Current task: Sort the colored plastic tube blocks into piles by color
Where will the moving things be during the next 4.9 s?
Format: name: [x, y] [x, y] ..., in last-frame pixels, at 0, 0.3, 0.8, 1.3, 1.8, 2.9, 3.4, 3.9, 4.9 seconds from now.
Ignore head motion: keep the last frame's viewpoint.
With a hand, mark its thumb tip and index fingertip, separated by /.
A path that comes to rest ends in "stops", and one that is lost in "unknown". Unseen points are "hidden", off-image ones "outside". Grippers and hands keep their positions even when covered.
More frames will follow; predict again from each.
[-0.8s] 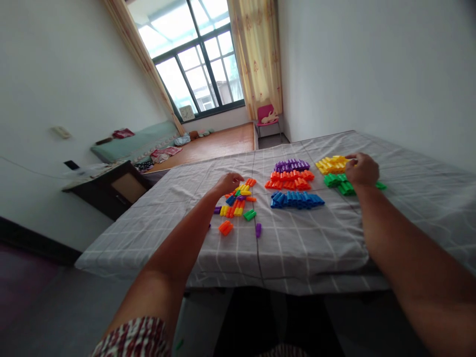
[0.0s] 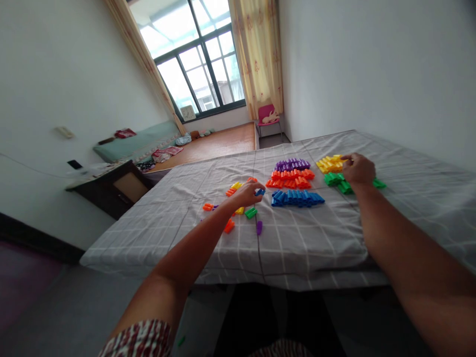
blue tube block: [260, 191] [266, 199] stops
purple tube block: hidden hidden [242, 195] [242, 192] [273, 161] hidden hidden hidden hidden
purple tube block: [215, 207] [215, 207] [215, 207] [215, 207] [215, 207] [215, 207] [218, 198] [272, 159] hidden
left hand: [260, 197]/[265, 190] [264, 191]/[263, 189] [244, 198]/[245, 195] [242, 193]/[242, 191] [274, 161]/[270, 162] [221, 189]/[222, 188] [221, 203]/[223, 197] [273, 162]/[274, 160] [265, 163]/[267, 156]

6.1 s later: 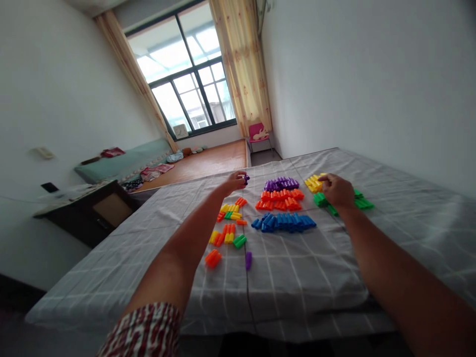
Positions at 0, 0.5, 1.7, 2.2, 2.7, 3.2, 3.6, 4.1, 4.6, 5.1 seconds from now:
purple tube block: [246, 179] [271, 184] hidden hidden hidden hidden hidden hidden hidden hidden
purple tube block: [248, 261] [248, 261] [270, 180] hidden hidden hidden hidden hidden hidden hidden
orange tube block: [241, 202] [241, 202] [241, 202] [241, 202] [241, 202] [241, 202] [241, 202] [241, 201] [283, 193] hidden
orange tube block: [213, 259] [213, 259] [213, 259] [213, 259] [213, 259] [204, 241] [135, 268] stops
left hand: [249, 181]/[248, 175] [274, 181]/[275, 176] [270, 184]/[273, 179] [287, 178]/[282, 177] [222, 242]/[230, 230] [228, 219]/[227, 208] [198, 213]/[205, 215] [197, 213]/[204, 214] [200, 216]/[205, 215] [199, 217]/[205, 216]
right hand: [326, 182]/[319, 180] [323, 181]/[317, 179] [322, 183]/[317, 181] [322, 180]/[316, 179] [321, 185]/[315, 182] [241, 228]/[241, 223] [235, 209]/[231, 206] [242, 202]/[242, 199] [282, 195]/[288, 195] [247, 206]/[247, 205]

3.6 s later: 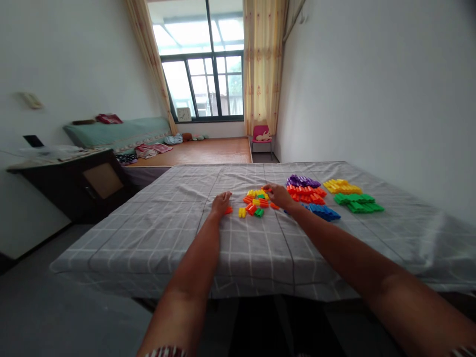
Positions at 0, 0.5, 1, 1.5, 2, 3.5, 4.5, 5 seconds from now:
orange tube block: [266, 189] [267, 189] [312, 187] hidden hidden hidden hidden hidden
orange tube block: hidden hidden hidden hidden [261, 202] [252, 198] [265, 205] [260, 205]
left hand: [229, 192]/[233, 196] [228, 193]/[231, 195] [230, 195]/[232, 196] [229, 196]/[232, 196] [229, 196]/[232, 196] [240, 196]/[242, 197] [240, 201]/[241, 200] [227, 195]/[230, 195]
right hand: [268, 194]/[262, 190] [267, 190]/[266, 188] [311, 189]/[314, 189] [280, 192]/[278, 192] [259, 210]/[257, 200] [253, 199]/[250, 195] [265, 200]/[260, 198] [262, 209]/[256, 203]

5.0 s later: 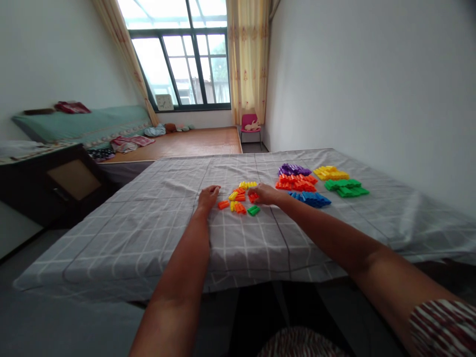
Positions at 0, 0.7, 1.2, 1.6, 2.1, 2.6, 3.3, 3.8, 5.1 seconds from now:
orange tube block: [254, 197] [283, 182] hidden hidden hidden hidden hidden hidden hidden
orange tube block: [240, 198] [240, 198] [244, 198] [246, 201] [292, 174] [283, 177] hidden hidden hidden
orange tube block: [241, 192] [241, 192] [241, 192] [241, 192] [241, 192] [241, 192] [249, 199] [249, 198] hidden
right hand: [256, 201]/[249, 195] [284, 183]/[279, 180] [244, 203]/[242, 198] [250, 205]/[243, 201] [288, 177]/[289, 172] [279, 183]/[279, 179] [248, 196]/[244, 193] [246, 205]/[242, 200] [262, 204]/[261, 199]

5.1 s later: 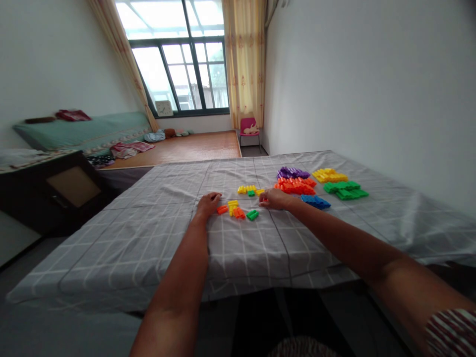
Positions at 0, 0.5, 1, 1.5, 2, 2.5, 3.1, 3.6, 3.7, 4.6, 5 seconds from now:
small orange tube block: [264, 202] [281, 176] hidden hidden hidden hidden hidden hidden hidden hidden hidden
orange tube block: [239, 214] [239, 214] [239, 214] [240, 206] [300, 176] hidden hidden hidden hidden hidden hidden
orange tube block: [222, 210] [222, 210] [222, 210] [222, 210] [222, 210] [222, 210] [220, 210] [239, 200] [252, 191] [304, 174] hidden
right hand: [261, 207]/[260, 203] [278, 182]/[275, 177] [275, 183]/[273, 182] [241, 212]/[236, 203] [299, 179]/[297, 173] [281, 175]/[279, 175] [221, 214]/[220, 210] [241, 205]/[235, 201] [255, 196]/[249, 192] [299, 178]/[296, 173] [247, 218]/[247, 212]

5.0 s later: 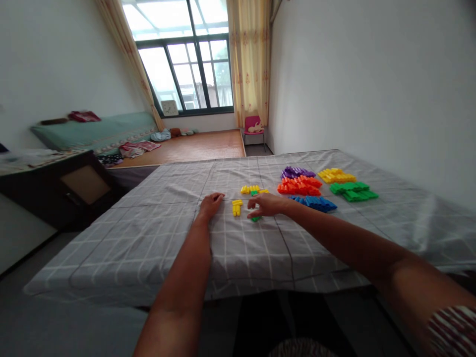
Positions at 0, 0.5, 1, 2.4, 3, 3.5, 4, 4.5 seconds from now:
green tube block: [255, 218] [265, 202] [366, 189] hidden hidden hidden hidden hidden
green tube block: [254, 193] [254, 193] [254, 193] [250, 195] [260, 197] [360, 187] hidden hidden
row of yellow tube blocks: [250, 189] [250, 189] [250, 189] [239, 195] [233, 196] stops
left hand: [222, 196]/[225, 196] [222, 195]/[224, 195] [222, 195]/[223, 195] [229, 195]/[232, 192] [232, 202]/[234, 190] [228, 196]/[226, 188] [223, 196]/[221, 185] [221, 198]/[225, 191]
right hand: [250, 218]/[250, 212] [270, 207]/[261, 202] [369, 194]/[360, 185] [254, 199]/[248, 191] [266, 202]/[257, 193] [357, 189]/[360, 185] [306, 185]/[303, 182] [236, 198]/[238, 193]

